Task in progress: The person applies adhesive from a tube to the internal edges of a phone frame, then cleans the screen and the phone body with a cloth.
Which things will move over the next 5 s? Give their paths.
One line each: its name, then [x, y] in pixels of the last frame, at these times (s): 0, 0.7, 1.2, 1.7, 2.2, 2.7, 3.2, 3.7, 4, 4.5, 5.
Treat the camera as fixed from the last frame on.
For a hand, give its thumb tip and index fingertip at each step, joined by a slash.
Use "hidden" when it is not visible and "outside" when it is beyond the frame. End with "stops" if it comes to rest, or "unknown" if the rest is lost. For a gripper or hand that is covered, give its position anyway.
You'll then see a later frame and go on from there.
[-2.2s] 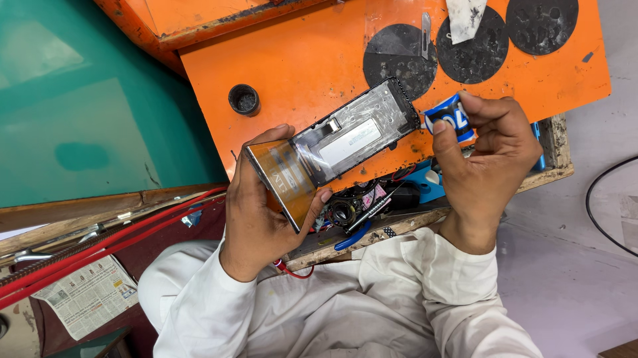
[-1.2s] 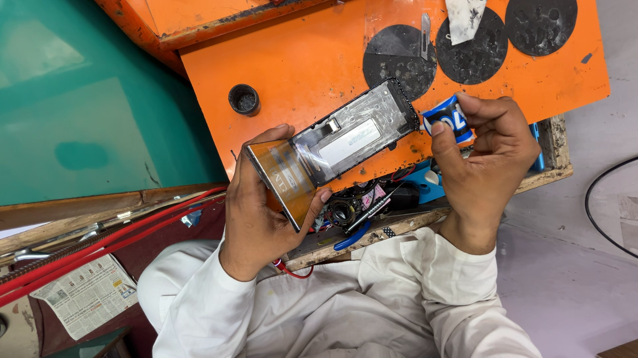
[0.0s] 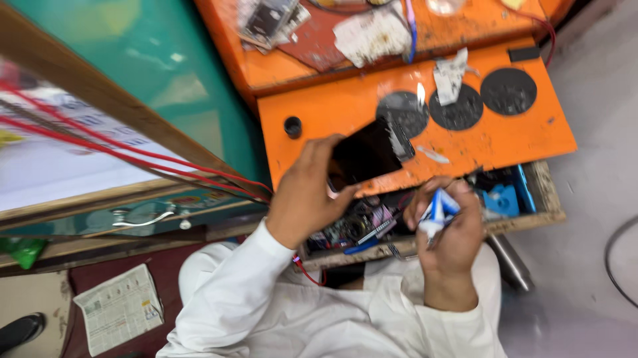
black phone screen: [361, 156] [393, 147] [389, 120] [369, 111] [352, 120] [343, 127] [345, 125] [347, 125] [345, 123] stops
phone body frame: [384, 151] [401, 152] [388, 147] [381, 140] [380, 132] stops
blue and white adhesive tube: [438, 211] [408, 186] [423, 202] [440, 153] [439, 113] [460, 170] [423, 172] [402, 179] [399, 178] [392, 176] [391, 175]
red charging cable: [305, 271] [305, 271] [294, 214] [325, 226] [367, 217] stops
left hand: [356, 185]/[338, 132] [380, 179]/[367, 132] [377, 125]/[375, 122] [359, 121]/[363, 119] [347, 137]/[352, 126] [338, 139]/[343, 130] [338, 139]/[343, 131] [341, 137]/[347, 131] [337, 131]/[345, 123] [335, 122]/[344, 118] [334, 122]/[345, 117]
right hand: [461, 183]/[431, 185] [427, 160]/[421, 190] [440, 174]/[417, 155] [439, 114]/[404, 117] [437, 72]/[402, 87] [492, 158]/[451, 160] [431, 178]/[428, 164] [401, 182]/[410, 170] [398, 184]/[409, 170] [391, 184]/[404, 169] [391, 182]/[405, 169]

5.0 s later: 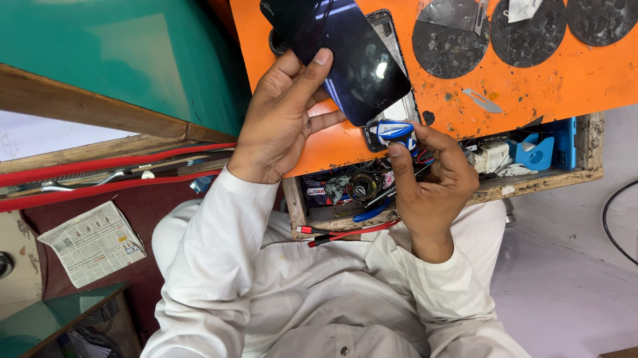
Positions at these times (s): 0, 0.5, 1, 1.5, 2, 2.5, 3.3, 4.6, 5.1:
blue and white adhesive tube: [396, 135] [398, 135] [398, 139] [402, 144] [402, 147] [403, 150] [408, 151] [417, 152] [424, 148]
right hand: [396, 144]/[416, 127] [397, 144]/[415, 127] [397, 146]/[413, 130] [400, 150]/[417, 134] [401, 155]/[418, 138] [402, 158]/[420, 141] [407, 158]/[425, 147] [416, 156]/[435, 146] [421, 154]/[442, 144]

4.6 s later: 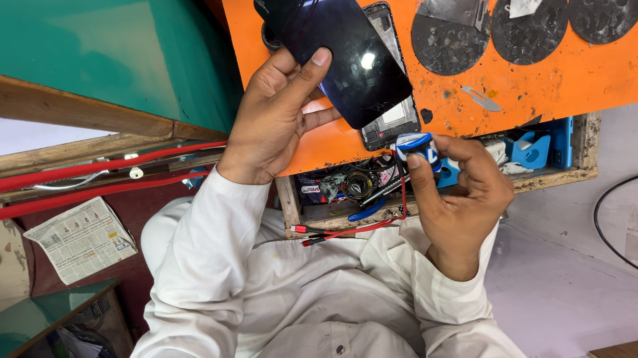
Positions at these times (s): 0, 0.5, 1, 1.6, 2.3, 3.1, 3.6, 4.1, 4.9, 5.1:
blue and white adhesive tube: [415, 149] [423, 145] [438, 141] [453, 137] [455, 134] [453, 132] [453, 127] [452, 126] [545, 55] [545, 86]
left hand: [323, 58]/[334, 49] [322, 57]/[333, 47] [322, 59]/[333, 49] [322, 58]/[335, 51] [322, 58]/[335, 52] [323, 59]/[336, 51] [323, 60]/[336, 50] [323, 60]/[336, 50] [311, 63]/[330, 53] [319, 65]/[338, 54]
right hand: [414, 154]/[433, 144] [419, 151]/[441, 141] [432, 145]/[454, 139] [446, 143]/[465, 137] [448, 140]/[467, 136] [450, 138]/[469, 134] [446, 133]/[468, 127] [446, 130]/[467, 126] [521, 84]/[560, 69] [448, 117]/[448, 97]

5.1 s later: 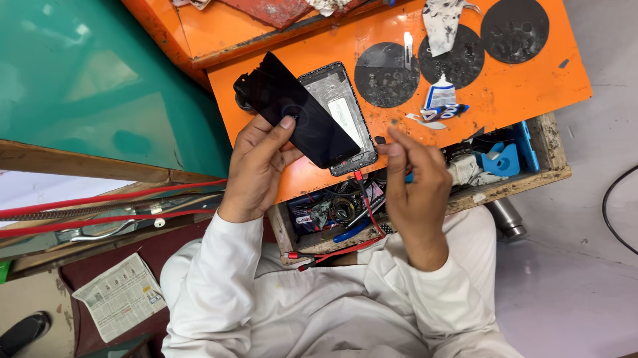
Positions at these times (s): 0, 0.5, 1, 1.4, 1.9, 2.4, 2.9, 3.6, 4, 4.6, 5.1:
black phone screen: [296, 110] [290, 110] [298, 133] [298, 124] [303, 115] [306, 116] stops
phone body frame: [337, 117] [337, 135] [332, 144] [332, 136] [335, 131] stops
small black screwdriver: [367, 210] [367, 210] [360, 223] [400, 203] [399, 83] [391, 84] [375, 78] [363, 67] [362, 56] [394, 53] [378, 48]
left hand: [285, 122]/[299, 112] [283, 113]/[295, 105] [288, 127]/[298, 119] [293, 131]/[303, 120] [296, 122]/[308, 110] [299, 122]/[312, 111] stops
right hand: [391, 146]/[390, 130] [351, 209]/[345, 186] [377, 221]/[365, 211] [390, 214]/[380, 200] [381, 90]/[428, 57] [374, 93]/[406, 62] [353, 91]/[387, 59] [358, 65]/[374, 47] [360, 69]/[375, 33] [383, 63]/[416, 32] [370, 61]/[387, 35]

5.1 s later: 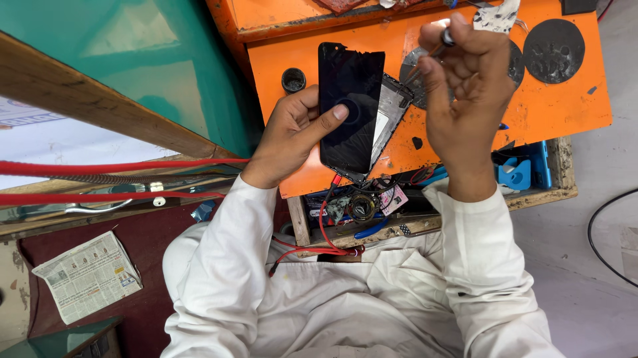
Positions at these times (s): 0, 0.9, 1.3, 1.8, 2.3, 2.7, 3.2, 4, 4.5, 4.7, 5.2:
black phone screen: [350, 106] [350, 104] [348, 104] [348, 104] [346, 108] [345, 105] [360, 114] [360, 135] stops
phone body frame: [382, 125] [382, 125] [382, 125] [382, 125] [382, 125] [382, 125] [369, 135] [356, 142] stops
small black screwdriver: [439, 47] [456, 74] [453, 76] [452, 78] [444, 78] [480, 111] [385, 196] stops
left hand: [343, 111]/[353, 104] [343, 109]/[353, 103] [342, 110]/[353, 100] [341, 108]/[352, 99] [341, 109]/[350, 101] [338, 109]/[348, 103] [355, 118]/[360, 104] [352, 142]/[340, 106] [346, 146]/[337, 110] [345, 147]/[336, 111] [344, 151]/[337, 113]
right hand: [422, 59]/[450, 34] [440, 79]/[478, 51] [436, 81]/[475, 52] [433, 80]/[468, 57] [432, 84]/[455, 68] [465, 105]/[508, 96] [428, 166]/[446, 146] [397, 110]/[350, 90] [397, 121]/[348, 98] [397, 128]/[353, 99] [407, 133]/[345, 98]

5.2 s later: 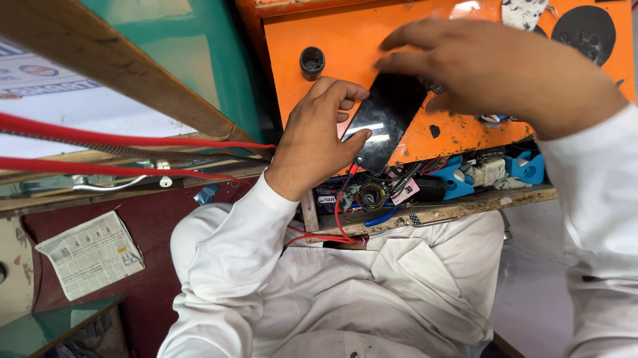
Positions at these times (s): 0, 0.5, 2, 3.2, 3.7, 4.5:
black phone screen: [384, 117] [397, 107] [398, 190] [380, 209] [372, 195] [368, 189]
phone body frame: [386, 120] [399, 110] [400, 188] [382, 209] [373, 197] [367, 190]
stained white cloth: [522, 13] [522, 13] [522, 13] [522, 13] [522, 13] [527, 134]
red charging cable: [340, 227] [346, 223] [339, 235] [345, 265] [340, 270] [351, 283]
left hand: [367, 134]/[363, 95] [387, 139]/[376, 78] [403, 186]/[407, 162] [375, 207]/[394, 181] [373, 203]/[385, 187] [374, 185]/[378, 178]
right hand: [433, 118]/[374, 79] [394, 178]/[415, 142] [391, 217]/[394, 197] [380, 231]/[394, 212] [377, 218]/[388, 196] [534, 134]/[544, 125]

